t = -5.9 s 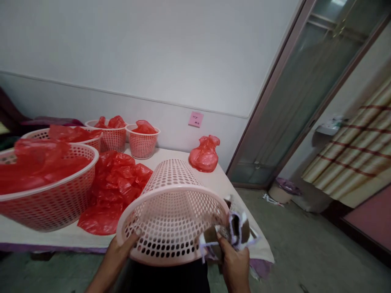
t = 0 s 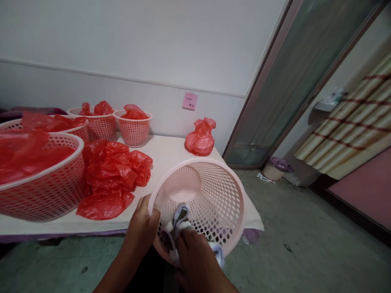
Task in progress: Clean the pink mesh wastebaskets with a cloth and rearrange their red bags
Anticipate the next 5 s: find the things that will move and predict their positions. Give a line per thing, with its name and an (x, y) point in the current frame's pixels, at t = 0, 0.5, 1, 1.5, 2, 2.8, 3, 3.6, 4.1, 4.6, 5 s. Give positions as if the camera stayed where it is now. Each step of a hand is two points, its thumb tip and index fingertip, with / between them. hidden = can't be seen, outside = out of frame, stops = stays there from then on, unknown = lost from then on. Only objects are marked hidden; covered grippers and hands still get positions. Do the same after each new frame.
pink mesh wastebasket: (195, 206) (200, 211) (206, 217) (201, 209) (195, 210) (204, 214) (206, 214) (200, 202) (198, 205) (203, 212) (203, 209)
brown and white striped cloth: (178, 228) (171, 221) (186, 228) (179, 241) (166, 234) (186, 207) (195, 206) (182, 229) (169, 216) (193, 197) (178, 225)
left hand: (156, 207)/(159, 196) (158, 219)/(161, 222) (164, 227)/(167, 227) (159, 203)/(163, 197) (158, 203)/(161, 200) (166, 218)/(170, 207) (168, 220)/(173, 210) (163, 192)/(165, 188) (161, 208)/(162, 200) (165, 209)/(168, 197) (164, 198)/(166, 191)
right hand: (176, 275)/(174, 244) (169, 234)/(163, 220) (185, 212)/(180, 199) (181, 265)/(177, 251) (160, 270)/(163, 234) (187, 213)/(185, 205) (189, 201)/(193, 195) (183, 259)/(178, 236) (167, 236)/(164, 222) (196, 204)/(192, 198) (182, 257)/(178, 238)

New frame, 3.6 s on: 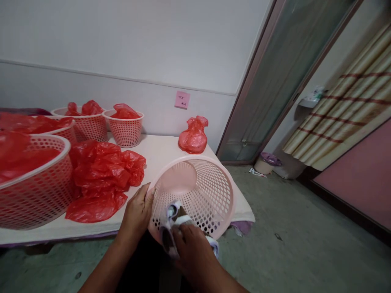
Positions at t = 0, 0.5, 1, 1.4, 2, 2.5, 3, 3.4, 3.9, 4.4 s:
pink mesh wastebasket: (191, 198) (189, 201) (194, 207) (194, 205) (191, 201) (195, 207) (197, 206) (192, 199) stops
brown and white striped cloth: (175, 225) (161, 213) (186, 194) (171, 222) (163, 212) (176, 216) (184, 214) (171, 223) (169, 218) (168, 221)
left hand: (154, 190)/(156, 186) (152, 206)/(154, 198) (156, 206)/(160, 195) (155, 196)/(158, 189) (154, 204)/(156, 195) (162, 204)/(165, 195) (167, 209)/(171, 198) (158, 195)/(160, 187) (158, 194)/(159, 190) (159, 190)/(159, 188)
right hand: (176, 254)/(171, 232) (159, 233)/(156, 220) (189, 201)/(185, 195) (176, 252)/(171, 234) (156, 238)/(156, 225) (183, 235)/(176, 227) (184, 200)/(183, 191) (178, 252)/(171, 237) (171, 243)/(166, 228) (171, 241)/(167, 228)

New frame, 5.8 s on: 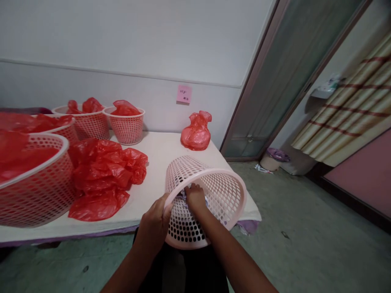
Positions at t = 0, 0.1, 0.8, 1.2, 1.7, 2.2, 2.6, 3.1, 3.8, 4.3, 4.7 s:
pink mesh wastebasket: (200, 201) (200, 200) (196, 193) (193, 197) (205, 204) (203, 202) (197, 195) (196, 198) (201, 203) (196, 199) (196, 196)
brown and white striped cloth: (186, 196) (181, 198) (176, 218) (167, 215) (182, 207) (183, 201) (182, 215) (171, 211) (174, 205) (177, 205) (182, 219)
left hand: (169, 204)/(171, 193) (168, 201)/(170, 190) (163, 185)/(164, 184) (154, 199)/(156, 193) (170, 206)/(174, 196) (170, 201)/(172, 192) (165, 183)/(166, 180) (162, 205)/(163, 196) (169, 207)/(174, 196) (161, 191)/(164, 187) (163, 182)/(164, 181)
right hand: (187, 195)/(185, 191) (186, 201)/(182, 197) (179, 231)/(174, 221) (170, 236)/(164, 223) (183, 216)/(178, 208) (185, 210)/(180, 204) (183, 242)/(180, 225) (165, 232)/(163, 224) (176, 202)/(175, 197) (184, 223)/(179, 219) (188, 238)/(180, 226)

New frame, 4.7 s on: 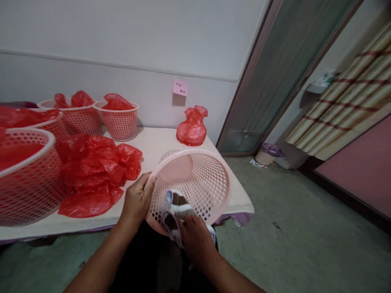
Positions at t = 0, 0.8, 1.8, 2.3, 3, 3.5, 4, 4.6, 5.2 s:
pink mesh wastebasket: (188, 190) (185, 197) (185, 192) (183, 187) (186, 196) (189, 198) (183, 195) (186, 184) (192, 197)
brown and white striped cloth: (175, 213) (180, 201) (172, 207) (171, 207) (181, 199) (177, 191) (168, 212) (169, 208) (184, 201)
left hand: (154, 178)/(156, 176) (148, 194)/(149, 190) (151, 185)/(152, 183) (149, 180)/(149, 180) (150, 196)/(152, 186) (154, 203)/(157, 191) (145, 190)/(146, 182) (151, 192)/(151, 186) (156, 199)/(158, 187)
right hand: (181, 232)/(174, 221) (184, 217)/(180, 215) (180, 228)/(171, 221) (174, 227)/(169, 217) (188, 210)/(183, 207) (179, 188)/(179, 185) (179, 231)/(173, 225) (175, 227)/(172, 220) (195, 210)/(191, 209)

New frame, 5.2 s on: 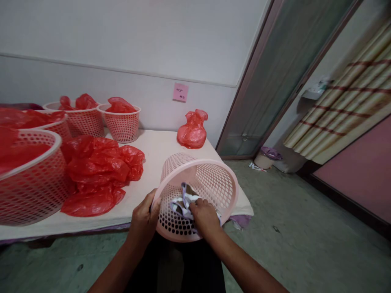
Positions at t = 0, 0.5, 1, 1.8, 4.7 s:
pink mesh wastebasket: (194, 197) (199, 198) (190, 196) (186, 193) (166, 196)
brown and white striped cloth: (185, 202) (206, 198) (176, 203) (159, 208) (160, 213)
left hand: (159, 198)/(160, 187) (167, 206)/(169, 194) (153, 190)/(154, 182) (148, 198)/(148, 194) (136, 202)/(125, 183)
right hand: (195, 211)/(192, 209) (187, 189)/(187, 184) (186, 222)/(180, 218) (158, 233)/(155, 222) (165, 245)/(163, 237)

